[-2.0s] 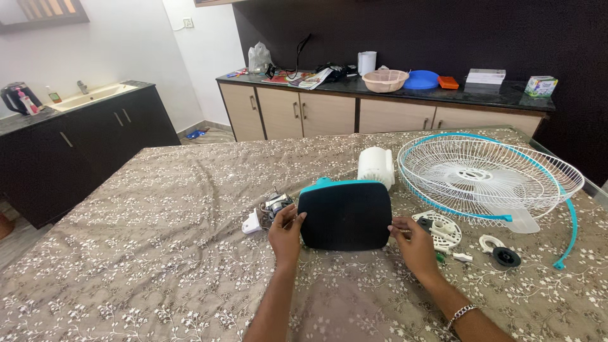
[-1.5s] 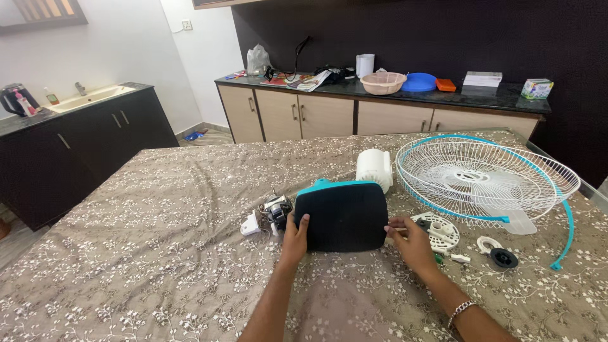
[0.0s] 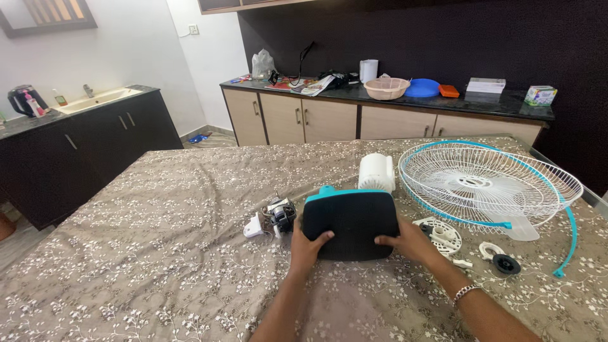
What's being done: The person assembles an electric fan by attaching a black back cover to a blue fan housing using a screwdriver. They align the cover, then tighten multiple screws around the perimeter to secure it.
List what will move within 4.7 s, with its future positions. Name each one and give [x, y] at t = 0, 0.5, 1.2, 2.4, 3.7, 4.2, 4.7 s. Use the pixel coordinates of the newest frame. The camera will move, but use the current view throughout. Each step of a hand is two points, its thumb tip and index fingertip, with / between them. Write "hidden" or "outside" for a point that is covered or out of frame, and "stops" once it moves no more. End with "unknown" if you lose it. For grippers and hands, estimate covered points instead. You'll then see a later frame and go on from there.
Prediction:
left hand: [331, 233]/[305, 214] [330, 231]/[310, 221] [377, 208]/[356, 177] [384, 206]/[369, 184] [320, 225]/[294, 207] [320, 233]/[298, 212] [316, 230]/[299, 209]
right hand: [376, 241]/[384, 212] [377, 238]/[384, 225] [412, 259]/[410, 252] [408, 250]/[412, 248] [396, 229]/[402, 220] [395, 224]/[397, 216] [393, 225]/[397, 216]

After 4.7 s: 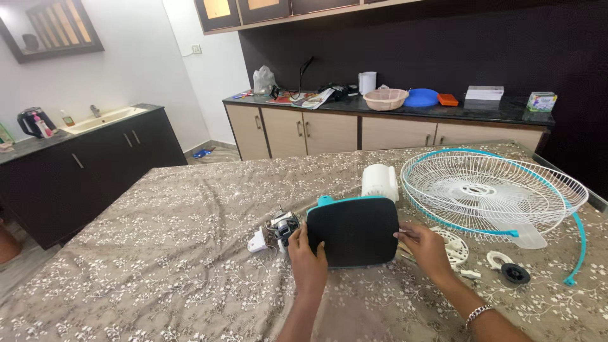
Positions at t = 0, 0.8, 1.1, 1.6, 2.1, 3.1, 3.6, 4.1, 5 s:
left hand: [320, 242]/[302, 221] [322, 245]/[301, 225] [322, 246]/[301, 225] [323, 247]/[302, 225] [323, 239]/[303, 224] [315, 219]/[314, 217] [308, 214]/[317, 213] [310, 214]/[316, 213] [304, 214]/[311, 213]
right hand: [397, 235]/[401, 226] [395, 234]/[398, 223] [395, 234]/[398, 224] [396, 234]/[398, 224] [396, 234]/[398, 223] [386, 234]/[393, 238] [385, 234]/[391, 233] [386, 233]/[390, 235] [393, 226]/[395, 216]

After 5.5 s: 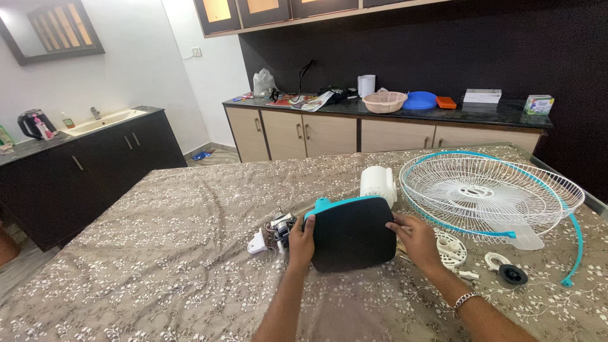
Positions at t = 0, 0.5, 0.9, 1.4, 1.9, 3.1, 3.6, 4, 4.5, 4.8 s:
small silver screw: hidden hidden hidden hidden hidden hidden [398, 210] [384, 207] [379, 207] [377, 206]
left hand: [312, 215]/[311, 214] [310, 216]/[309, 214] [336, 264]/[315, 236] [331, 258]/[313, 233] [332, 267]/[312, 232] [386, 212]/[369, 203] [376, 208]/[374, 194] [374, 207]/[374, 195] [375, 207]/[374, 195] [374, 209]/[378, 199]
right hand: [388, 226]/[393, 216] [385, 227]/[393, 239] [385, 231]/[395, 239] [375, 251]/[381, 240] [378, 247]/[389, 249] [384, 255]/[391, 249] [401, 217]/[398, 210] [387, 211]/[383, 210] [382, 209]/[383, 211] [381, 210]/[381, 213]

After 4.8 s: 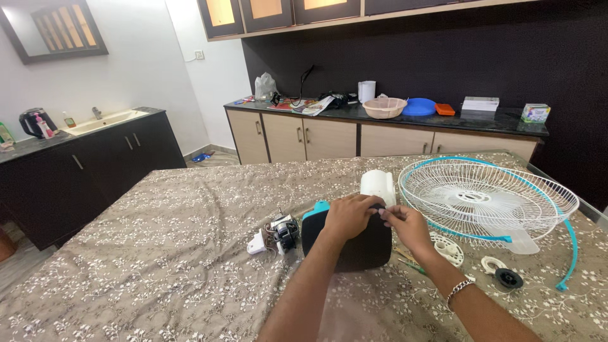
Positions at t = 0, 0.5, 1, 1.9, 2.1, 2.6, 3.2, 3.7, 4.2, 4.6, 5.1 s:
green-handled screwdriver: [416, 268] [416, 268] [426, 270] [413, 224] [403, 228] [405, 227] [401, 221] [394, 216] stops
left hand: [376, 212]/[380, 203] [387, 218]/[377, 203] [382, 214]/[380, 210] stops
right hand: [382, 214]/[383, 217] [406, 221]/[406, 232] [427, 281]/[431, 268] [408, 229]/[408, 219] [395, 235]/[398, 223] [394, 234]/[400, 223] [398, 233]/[402, 218] [401, 234]/[393, 222] [393, 238]/[385, 225] [393, 241]/[385, 232] [390, 243]/[383, 233]

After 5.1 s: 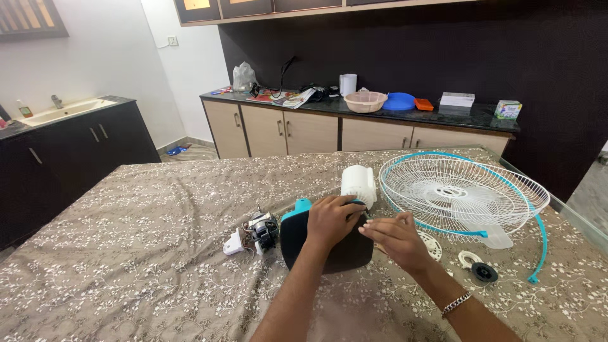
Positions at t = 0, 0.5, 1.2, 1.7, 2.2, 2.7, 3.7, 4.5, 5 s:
green-handled screwdriver: [369, 218] [368, 216] [367, 213] [367, 216] [372, 218] [368, 217] [369, 211] [392, 238] [391, 258]
left hand: [360, 212]/[360, 208] [360, 212]/[360, 208] [358, 212]/[359, 207] [360, 212]/[360, 208] [361, 210]/[356, 205] [361, 212]/[358, 209] [358, 213]/[357, 207] [330, 236]/[321, 221] [302, 248]/[287, 235]
right hand: [369, 240]/[363, 230] [370, 238]/[362, 227] [373, 238]/[365, 226] [369, 236]/[364, 225] [385, 237]/[375, 228] [376, 241]/[366, 227] [365, 234]/[364, 221] [383, 239]/[384, 233] [390, 266]/[386, 254]

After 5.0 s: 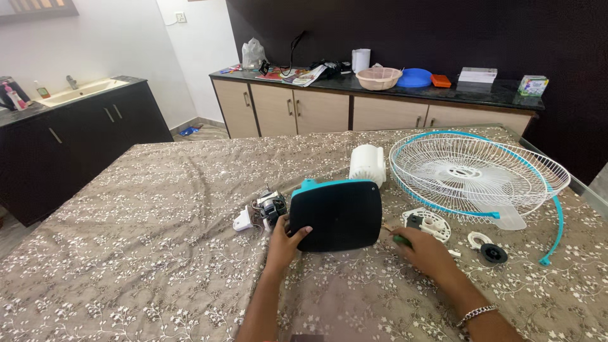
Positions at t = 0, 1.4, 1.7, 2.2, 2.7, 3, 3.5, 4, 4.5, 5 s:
blue fan base with black cover: [335, 216] [329, 229] [328, 230] [330, 229] [330, 228] [331, 227] [328, 224] [332, 223] [335, 212] [342, 204]
green-handled screwdriver: [399, 238] [390, 250] [392, 253] [396, 255] [392, 244] [394, 235] [391, 240] [390, 247] [386, 234] [387, 233]
left hand: [310, 227]/[295, 214] [352, 215]/[339, 197] [351, 213]/[337, 196] [352, 210]/[339, 195] [356, 209]/[342, 194] [355, 208]/[341, 194] [339, 208]/[315, 192] [314, 242]/[302, 224] [304, 217]/[302, 218] [350, 223]/[346, 218]
right hand: [398, 246]/[394, 234] [398, 262]/[384, 253] [401, 262]/[389, 252] [400, 262]/[393, 253] [395, 253]/[393, 246] [395, 243]/[394, 242] [391, 249]/[390, 245] [387, 257]/[380, 247] [377, 242]/[377, 245] [379, 238]/[376, 233]

